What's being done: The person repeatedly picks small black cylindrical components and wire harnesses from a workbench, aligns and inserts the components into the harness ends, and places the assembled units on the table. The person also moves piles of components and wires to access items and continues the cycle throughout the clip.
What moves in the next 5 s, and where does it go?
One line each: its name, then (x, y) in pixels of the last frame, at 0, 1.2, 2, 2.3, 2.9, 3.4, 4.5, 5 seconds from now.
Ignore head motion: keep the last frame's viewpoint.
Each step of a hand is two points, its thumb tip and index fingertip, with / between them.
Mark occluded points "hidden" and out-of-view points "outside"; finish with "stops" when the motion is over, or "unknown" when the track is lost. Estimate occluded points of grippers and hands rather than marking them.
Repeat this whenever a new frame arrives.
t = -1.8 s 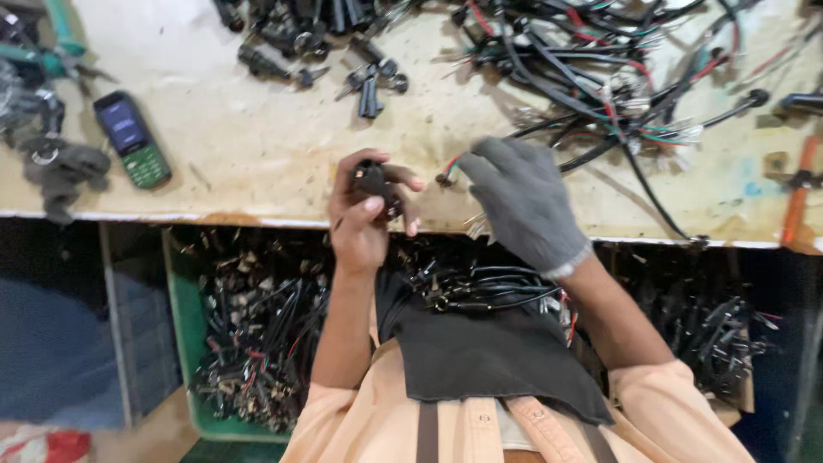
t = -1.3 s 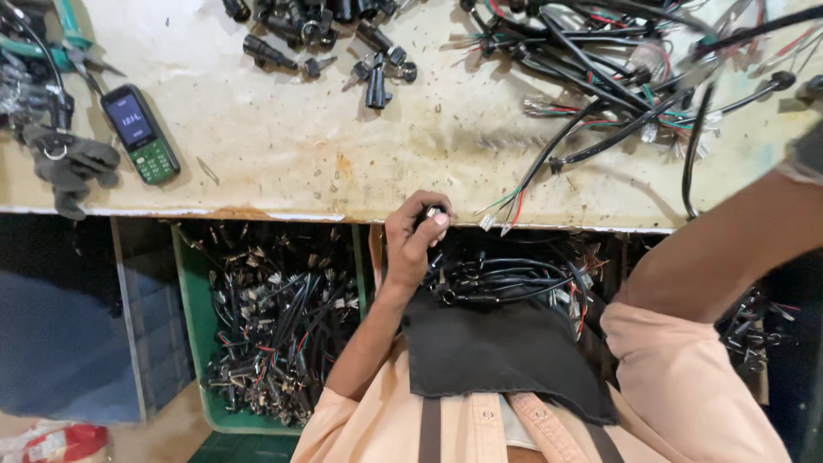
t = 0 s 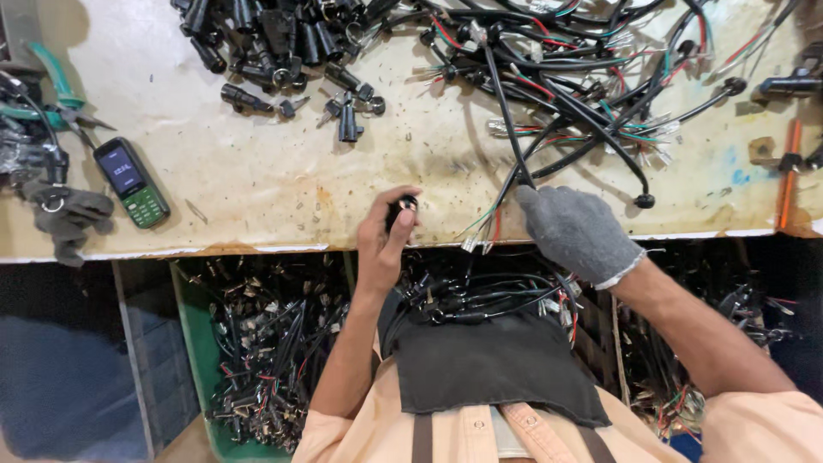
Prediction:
black ignition lock barrel: (401, 211) (476, 259) (458, 296) (450, 314) hidden hidden hidden hidden
black ignition lock barrel: (347, 121) (347, 121) (347, 121) (340, 114) (460, 250) (470, 265) (491, 311) (447, 322)
black wire harness: (505, 113) (442, 194) (518, 309) (516, 313) hidden hidden hidden hidden
black wire harness: hidden hidden (550, 133) (568, 107) (535, 214) (505, 273) (540, 320) (513, 301)
left hand: (410, 211)/(417, 196) (495, 263)/(483, 228) (475, 312)/(471, 278) (352, 121)/(329, 107) (478, 253)/(472, 227) (488, 272)/(481, 239) (499, 331)/(502, 298) (466, 260)/(449, 246)
right hand: (537, 212)/(533, 202) (505, 252)/(504, 243) (541, 175)/(524, 160) (710, 64)/(747, 21) (538, 223)/(540, 189) (500, 267)/(486, 217) (514, 321)/(511, 322) (491, 74)/(478, 56)

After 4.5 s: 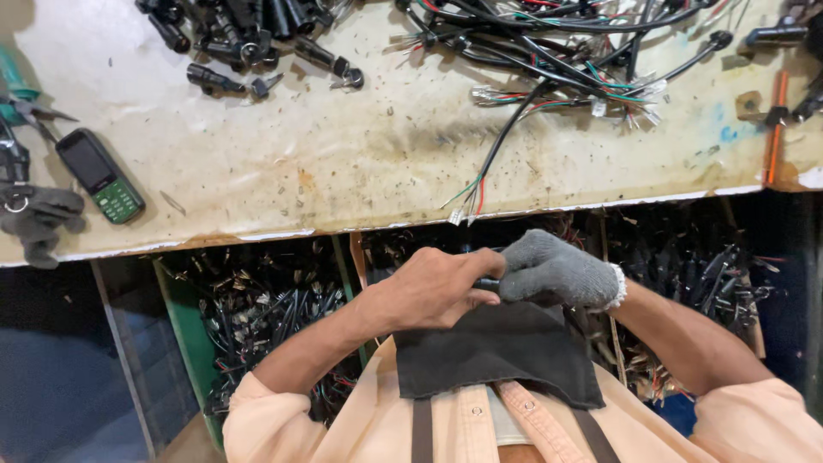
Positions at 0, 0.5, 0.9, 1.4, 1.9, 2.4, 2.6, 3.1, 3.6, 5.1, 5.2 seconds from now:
black ignition lock barrel: (484, 284) (439, 298) (439, 298) (439, 298) (439, 298) hidden hidden hidden hidden hidden hidden
black ignition lock barrel: (318, 55) (318, 55) (318, 38) (462, 218) (454, 220) (481, 283) (490, 298) (436, 308) stops
black ignition lock barrel: hidden hidden hidden hidden hidden hidden hidden hidden outside (455, 218) (453, 219)
black wire harness: (534, 291) (506, 273) (506, 273) hidden hidden hidden hidden hidden hidden hidden hidden
black wire harness: hidden (439, 48) (566, 79) (523, 280) (513, 250) (556, 297) (545, 297) (492, 273) stops
black wire harness: hidden hidden hidden hidden hidden hidden hidden outside (554, 73) (526, 246) (523, 257)
black wire harness: hidden hidden hidden hidden hidden hidden hidden hidden (512, 130) (528, 135) (528, 135)
left hand: (493, 305)/(494, 271) (456, 236)/(438, 223) (337, 47)/(307, 6) (480, 226)/(471, 189) (473, 232)/(472, 190) (494, 305)/(504, 239) (485, 316)/(510, 262) (436, 233)/(435, 216) outside (470, 227)/(470, 188) (470, 231)/(469, 191)
right hand: (508, 295)/(505, 295) (471, 36)/(456, 17) (573, 93)/(579, 56) (506, 197)/(494, 196) (500, 212)/(496, 204) (511, 284)/(516, 284) (516, 295)/(508, 283) outside (515, 134)/(507, 121) (527, 196)/(515, 202) (512, 212)/(502, 213)

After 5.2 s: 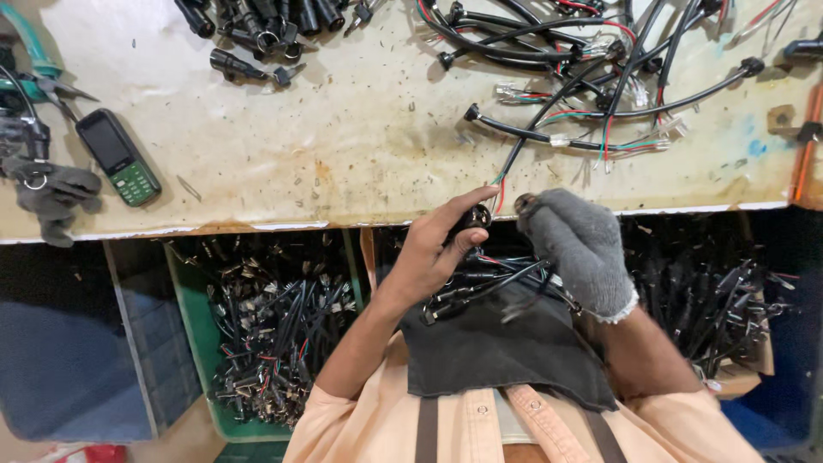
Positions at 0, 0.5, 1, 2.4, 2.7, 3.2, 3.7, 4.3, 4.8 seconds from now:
black ignition lock barrel: (471, 221) (495, 252) (498, 261) (450, 305) (450, 305) hidden hidden hidden hidden
black ignition lock barrel: hidden hidden hidden hidden (447, 169) (488, 238) (496, 261) (470, 288) (448, 310)
black wire harness: (540, 264) (559, 286) (548, 282) (522, 270) (522, 270) hidden hidden hidden hidden
black wire harness: (550, 139) (550, 139) (550, 139) (599, 135) (588, 168) (629, 230) (555, 284) (533, 278) (515, 287)
black wire harness with exposed red leads: hidden hidden hidden hidden hidden hidden hidden (503, 41) (481, 145)
left hand: (487, 234)/(488, 193) (506, 269)/(502, 232) (514, 276)/(514, 240) unknown
right hand: (531, 217)/(521, 218) (522, 254)/(523, 248) (527, 276)/(540, 271) (568, 137)/(571, 124) (566, 162)/(558, 161) (527, 255)/(538, 248) (520, 261)/(523, 253) (465, 47)/(465, 32) (469, 167)/(467, 140)

